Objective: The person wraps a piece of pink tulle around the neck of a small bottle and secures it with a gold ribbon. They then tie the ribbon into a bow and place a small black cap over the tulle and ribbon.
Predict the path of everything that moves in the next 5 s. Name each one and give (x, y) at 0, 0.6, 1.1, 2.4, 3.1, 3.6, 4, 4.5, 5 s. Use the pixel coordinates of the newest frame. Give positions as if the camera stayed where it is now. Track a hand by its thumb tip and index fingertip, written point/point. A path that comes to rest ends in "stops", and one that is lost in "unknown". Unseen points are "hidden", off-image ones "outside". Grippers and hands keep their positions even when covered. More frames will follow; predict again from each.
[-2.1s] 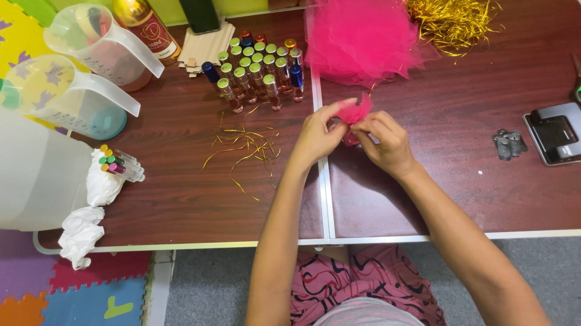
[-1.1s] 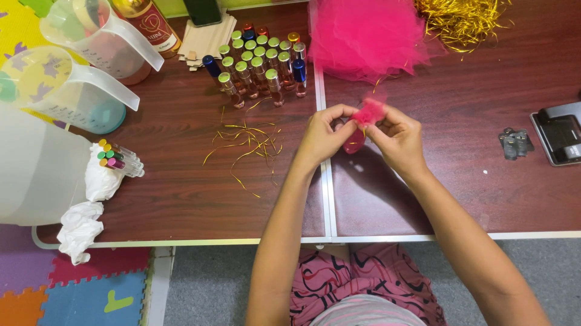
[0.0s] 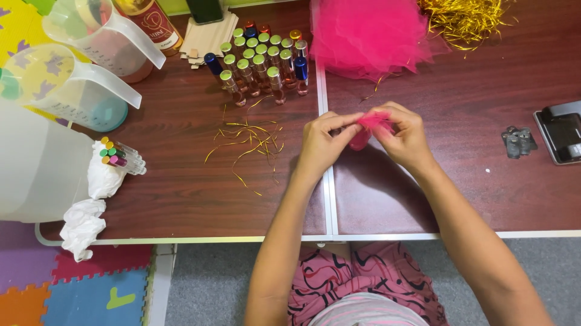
small bottle wrapped in pink tulle: (369, 128) (371, 128) (373, 121) (374, 122) (379, 130) (382, 136) (380, 134) (376, 135) (385, 132)
thin gold ribbon: (365, 129) (360, 122) (374, 147) (379, 147) hidden hidden hidden hidden hidden
left hand: (358, 129)/(360, 112) (363, 128)/(366, 116) (377, 141)/(376, 115) (371, 131)/(375, 119) (370, 131)/(375, 129) (374, 139)/(384, 113) (379, 160)/(378, 110) (378, 150)/(379, 140) (380, 147)/(381, 125)
right hand: (365, 122)/(364, 118) (368, 123)/(368, 117) (371, 122)/(373, 108) (382, 144)/(382, 108) (364, 146)/(369, 122) (366, 148)/(368, 135) (365, 142)/(370, 126) (367, 138)/(371, 130) (378, 128)/(374, 125)

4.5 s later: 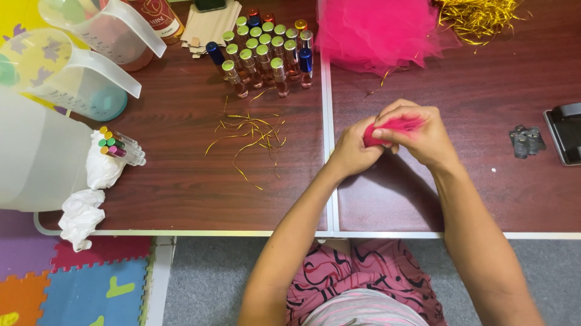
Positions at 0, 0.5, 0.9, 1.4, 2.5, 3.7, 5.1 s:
small bottle wrapped in pink tulle: (381, 132) (390, 129) (390, 129) (389, 118) (360, 118) (354, 109) (373, 123)
thin gold ribbon: hidden hidden hidden hidden (395, 111) (375, 109) (388, 119)
left hand: (382, 148)/(384, 137) (385, 144)/(386, 122) (386, 142)/(383, 134) (382, 139)/(386, 142) (365, 117)/(371, 125) (360, 112)/(364, 111) (380, 128)/(381, 125)
right hand: (372, 135)/(376, 127) (384, 126)/(380, 122) (382, 132)/(378, 128) (377, 129)/(375, 115) (398, 122)/(407, 117) (385, 117)/(382, 115) (385, 120)/(384, 118)

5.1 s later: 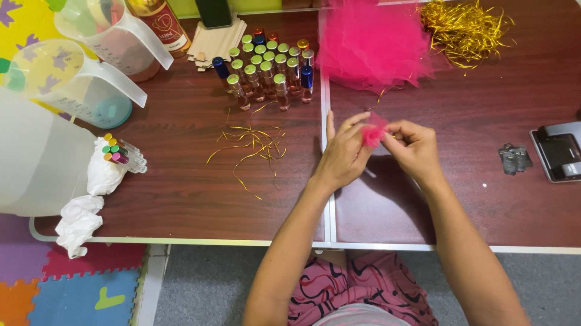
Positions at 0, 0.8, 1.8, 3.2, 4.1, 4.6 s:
small bottle wrapped in pink tulle: (371, 136) (364, 131) (378, 122) (385, 118) (377, 111) (374, 111)
left hand: (378, 140)/(378, 138) (369, 135)/(376, 136) (375, 130)/(370, 118) (377, 127)/(370, 113) (373, 122)/(365, 119) (374, 121)/(364, 127)
right hand: (383, 133)/(382, 132) (381, 132)/(381, 130) (382, 133)/(383, 131) (382, 128)/(384, 131) (379, 132)/(380, 130) (370, 140)/(372, 139)

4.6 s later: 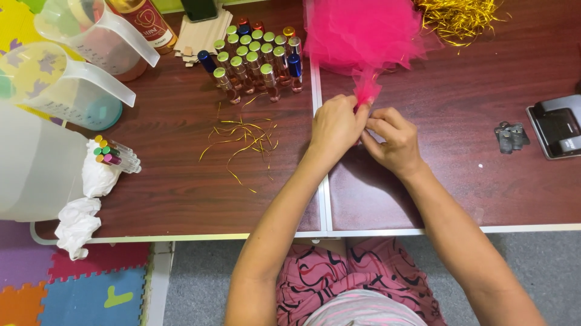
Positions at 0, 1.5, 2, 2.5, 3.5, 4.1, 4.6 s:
small bottle wrapped in pink tulle: (365, 96) (350, 111) (346, 110) (355, 112) (361, 117) stops
thin gold ribbon: hidden (357, 133) (349, 152) (357, 156) (358, 146) (357, 131) (352, 130)
left hand: (365, 107)/(356, 113) (358, 114)/(352, 125) (357, 114)/(352, 125) (364, 119)/(358, 132) (355, 128)/(354, 136) (357, 126)/(357, 123) (352, 124)/(358, 123)
right hand: (361, 126)/(364, 125) (360, 122)/(363, 120) (354, 130)/(350, 136) (361, 139)/(358, 141) (362, 130)/(358, 134) (363, 139)/(359, 141) (358, 137)/(356, 139)

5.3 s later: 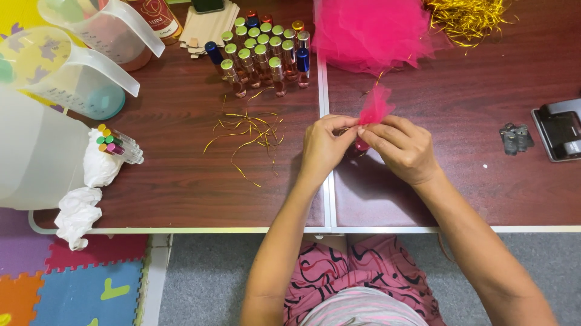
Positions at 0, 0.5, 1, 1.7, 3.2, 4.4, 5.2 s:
thin gold ribbon: (357, 129) (360, 139) (358, 151) (363, 120) (367, 133) (367, 133) (365, 127)
left hand: (358, 129)/(360, 121) (360, 131)/(356, 124) (361, 138)/(360, 129) (356, 135)/(359, 136) (363, 129)/(362, 125) stops

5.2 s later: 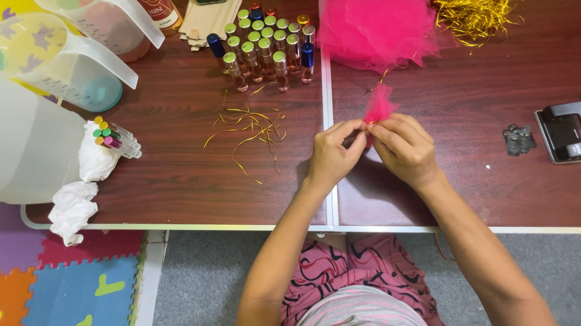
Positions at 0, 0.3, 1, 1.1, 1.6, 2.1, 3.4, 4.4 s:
small bottle wrapped in pink tulle: (376, 113) (376, 113) (373, 112) (373, 112) (375, 115) (378, 120) (382, 123) (382, 126)
left hand: (364, 133)/(369, 128) (365, 132)/(368, 129) (368, 133)/(371, 130) (367, 133)/(370, 129) (367, 134)/(368, 132) (367, 134)/(366, 132) (351, 127)/(353, 123) (362, 132)/(363, 128)
right hand: (376, 124)/(370, 130) (379, 125)/(375, 126) (379, 127)/(378, 130) (378, 127)/(377, 129) (379, 130)/(376, 130) (386, 133)/(381, 133) (408, 128)/(401, 130) (397, 125)/(395, 132)

